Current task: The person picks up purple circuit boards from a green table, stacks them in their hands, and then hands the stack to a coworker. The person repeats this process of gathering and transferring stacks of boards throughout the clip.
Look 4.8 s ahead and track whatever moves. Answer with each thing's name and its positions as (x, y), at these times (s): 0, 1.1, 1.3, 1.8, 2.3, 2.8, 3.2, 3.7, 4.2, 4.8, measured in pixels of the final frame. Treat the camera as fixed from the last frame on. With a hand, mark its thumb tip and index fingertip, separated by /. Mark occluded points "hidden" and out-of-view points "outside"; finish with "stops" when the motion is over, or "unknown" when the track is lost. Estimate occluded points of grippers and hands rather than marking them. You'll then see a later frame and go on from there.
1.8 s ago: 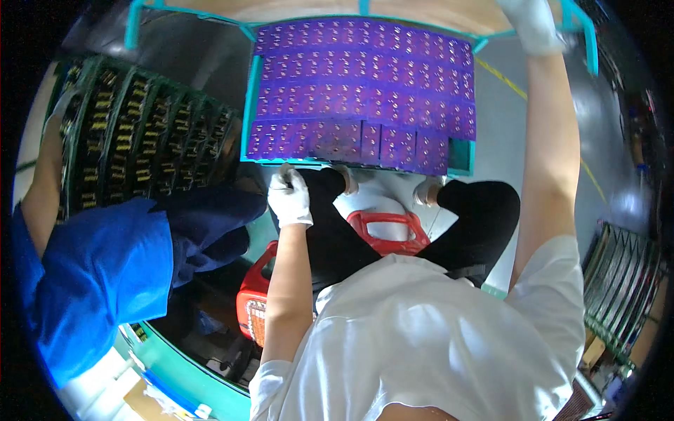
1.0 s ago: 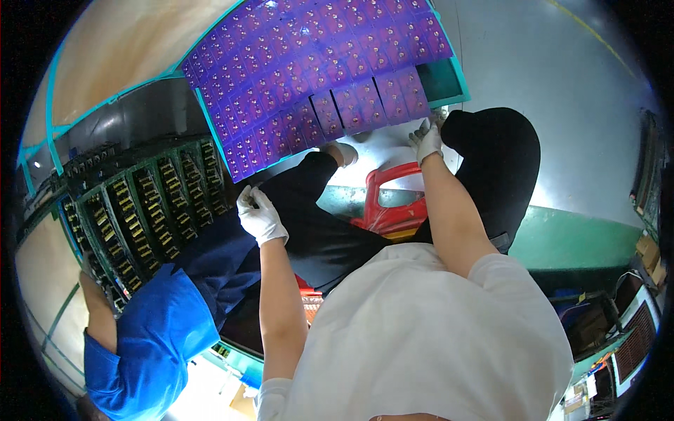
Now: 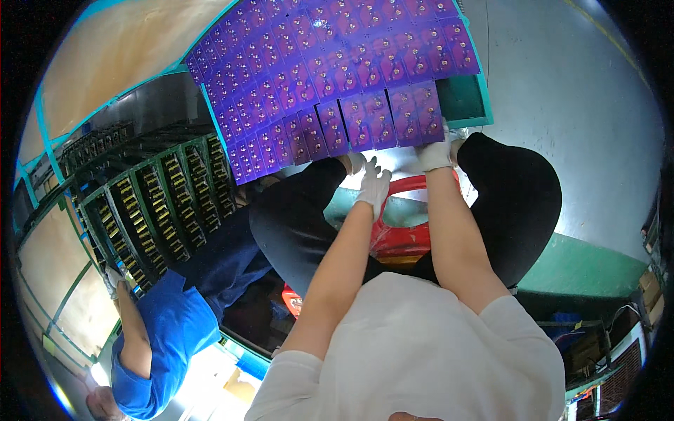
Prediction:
stack of three purple circuit boards: (404, 116) (397, 120) (395, 121) (358, 179) (262, 372) (186, 353) (156, 339) (147, 323) (141, 308) hidden
left hand: (378, 170)/(372, 159) (406, 153)/(402, 143) (410, 156)/(402, 142) (363, 186)/(354, 146) (286, 321)/(252, 315) (227, 318)/(201, 298) (188, 309)/(177, 292) (166, 309)/(160, 303) (158, 327)/(156, 318) (201, 255)/(199, 243)
right hand: (443, 119)/(426, 113) (444, 113)/(430, 111) (445, 112)/(430, 110) (454, 132)/(432, 120) (330, 268)/(294, 253) (203, 296)/(191, 288) (144, 307)/(141, 301) (158, 302)/(145, 288) (123, 275)/(131, 271) (327, 182)/(325, 173)

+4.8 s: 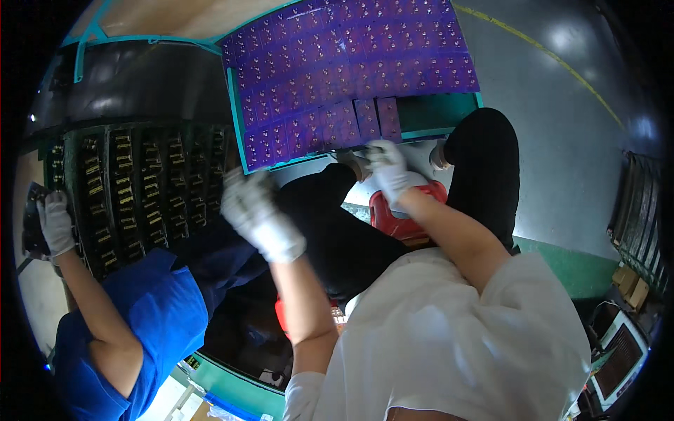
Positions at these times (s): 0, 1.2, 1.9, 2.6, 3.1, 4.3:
stack of three purple circuit boards: (364, 120) (375, 128) (382, 130) (404, 238) (418, 261) (408, 239)
left hand: (252, 185)/(246, 178) (367, 152)/(358, 150) (376, 151)/(369, 138) (389, 279)/(333, 235) (408, 300)/(379, 275) (380, 278)/(363, 249)
right hand: (369, 154)/(368, 146) (380, 149)/(389, 113) (395, 151)/(399, 131) (421, 246)/(384, 210) (443, 243)/(394, 228) (445, 204)/(404, 214)

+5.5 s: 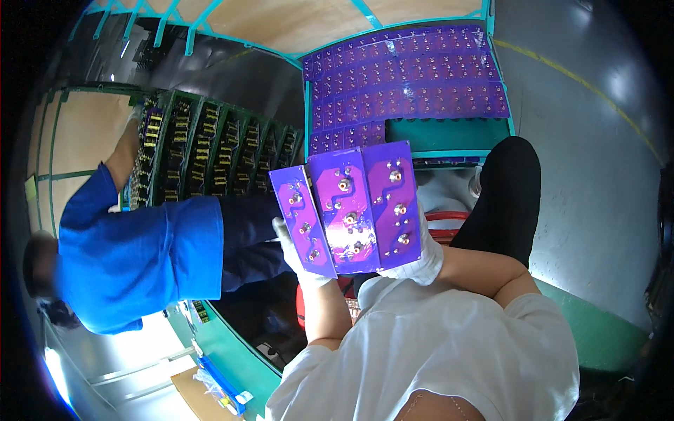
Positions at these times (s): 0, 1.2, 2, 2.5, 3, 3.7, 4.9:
stack of three purple circuit boards: (348, 209) (313, 206) (309, 207) (307, 211) (295, 216) (281, 198) (152, 172)
left hand: (273, 226)/(283, 200) (290, 221)/(301, 195) (318, 190)/(327, 173) (302, 212)/(306, 195) (285, 239)/(285, 220) (275, 220)/(277, 201) (161, 164)/(168, 136)
right hand: (389, 220)/(356, 191) (312, 245)/(295, 197) (303, 246)/(283, 212) (301, 250)/(280, 223) (296, 235)/(284, 211) (291, 229)/(264, 196) (186, 184)/(165, 166)

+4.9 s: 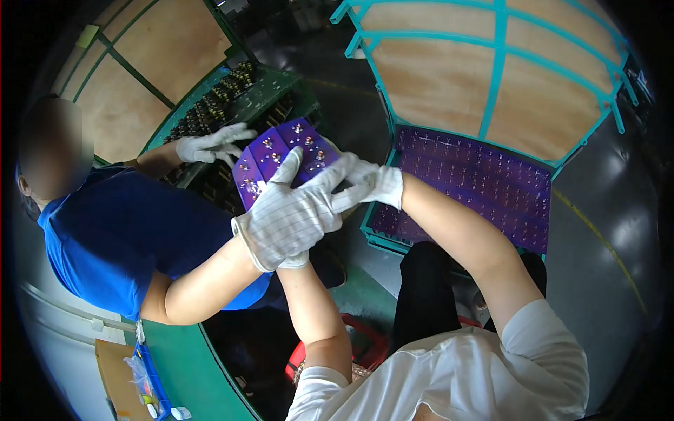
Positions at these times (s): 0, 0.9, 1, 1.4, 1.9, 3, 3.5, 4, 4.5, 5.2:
stack of three purple circuit boards: (432, 228) (432, 228) (432, 228) (432, 228) (435, 227) (447, 218) (468, 188) (493, 248) (517, 271) (509, 273)
left hand: (301, 164)/(346, 146) (345, 237)/(353, 233) (374, 249)/(382, 253) (394, 257)/(385, 251) (407, 257)/(404, 256) (423, 234)/(423, 241) (411, 201)/(423, 198) (421, 251)/(431, 230) (436, 266)/(447, 246) (411, 270)/(419, 250)
right hand: (327, 211)/(295, 165) (460, 227)/(460, 222) (476, 265)/(476, 262) (461, 250)/(457, 256) (454, 231)/(443, 243) (460, 237)/(443, 243) (485, 213)/(461, 214) (514, 240)/(476, 234) (538, 244)/(497, 238) (546, 256)/(488, 241)

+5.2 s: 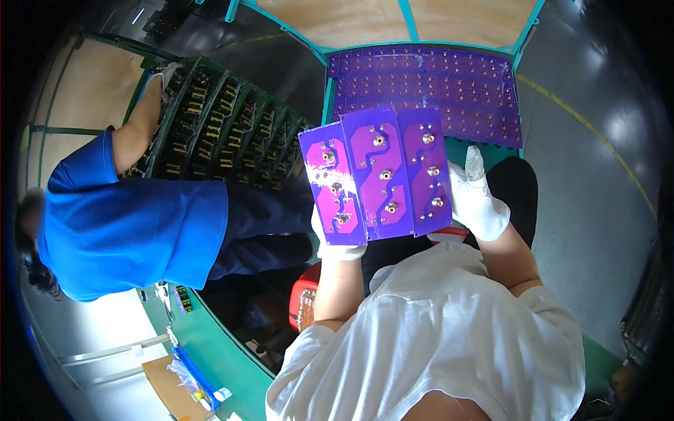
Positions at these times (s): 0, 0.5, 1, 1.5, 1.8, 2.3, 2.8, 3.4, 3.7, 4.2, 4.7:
stack of three purple circuit boards: (377, 175) (366, 174) (333, 161) (248, 130) (191, 132) (158, 132) hidden hidden hidden hidden hidden
stack of three purple circuit boards: (340, 143) (340, 143) (340, 143) (340, 143) (340, 143) (340, 143) (340, 143) (345, 145) (334, 128) (342, 143) (351, 176)
left hand: (328, 195)/(333, 172) (327, 190)/(327, 170) (323, 182)/(310, 166) (224, 163)/(231, 138) (193, 161)/(218, 148) (171, 151)/(171, 135) (313, 162)/(318, 167) (329, 152)/(333, 157) (298, 145)/(319, 150) (323, 161)/(323, 147) (327, 194)/(327, 160)
right hand: (471, 143)/(402, 141) (442, 132)/(389, 132) (376, 134)/(359, 112) (263, 96)/(257, 89) (206, 109)/(215, 96) (188, 115)/(195, 117) (382, 138)/(384, 153) (359, 133)/(356, 150) (364, 116)/(348, 126) (403, 108)/(373, 117) (424, 119)/(387, 132)

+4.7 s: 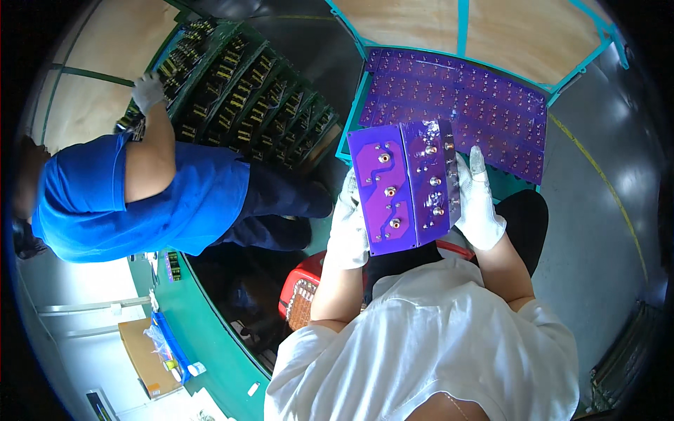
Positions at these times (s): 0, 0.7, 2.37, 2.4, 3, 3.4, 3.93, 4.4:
stack of three purple circuit boards: (404, 186) (412, 195) (392, 193) (392, 193) (380, 189) (379, 185) (376, 182) (373, 186)
left hand: (372, 198)/(372, 161) (364, 197)/(370, 170) (349, 196)/(362, 177) (350, 197)/(362, 178) (336, 193)/(354, 172) (337, 193)/(354, 172) (339, 192)/(354, 172) (338, 184)/(362, 162)
right hand: (478, 145)/(433, 145) (489, 159)/(443, 155) (492, 174)/(432, 164) (490, 174)/(432, 164) (466, 177)/(415, 165) (463, 178)/(415, 167) (471, 177)/(415, 165) (438, 185)/(414, 166)

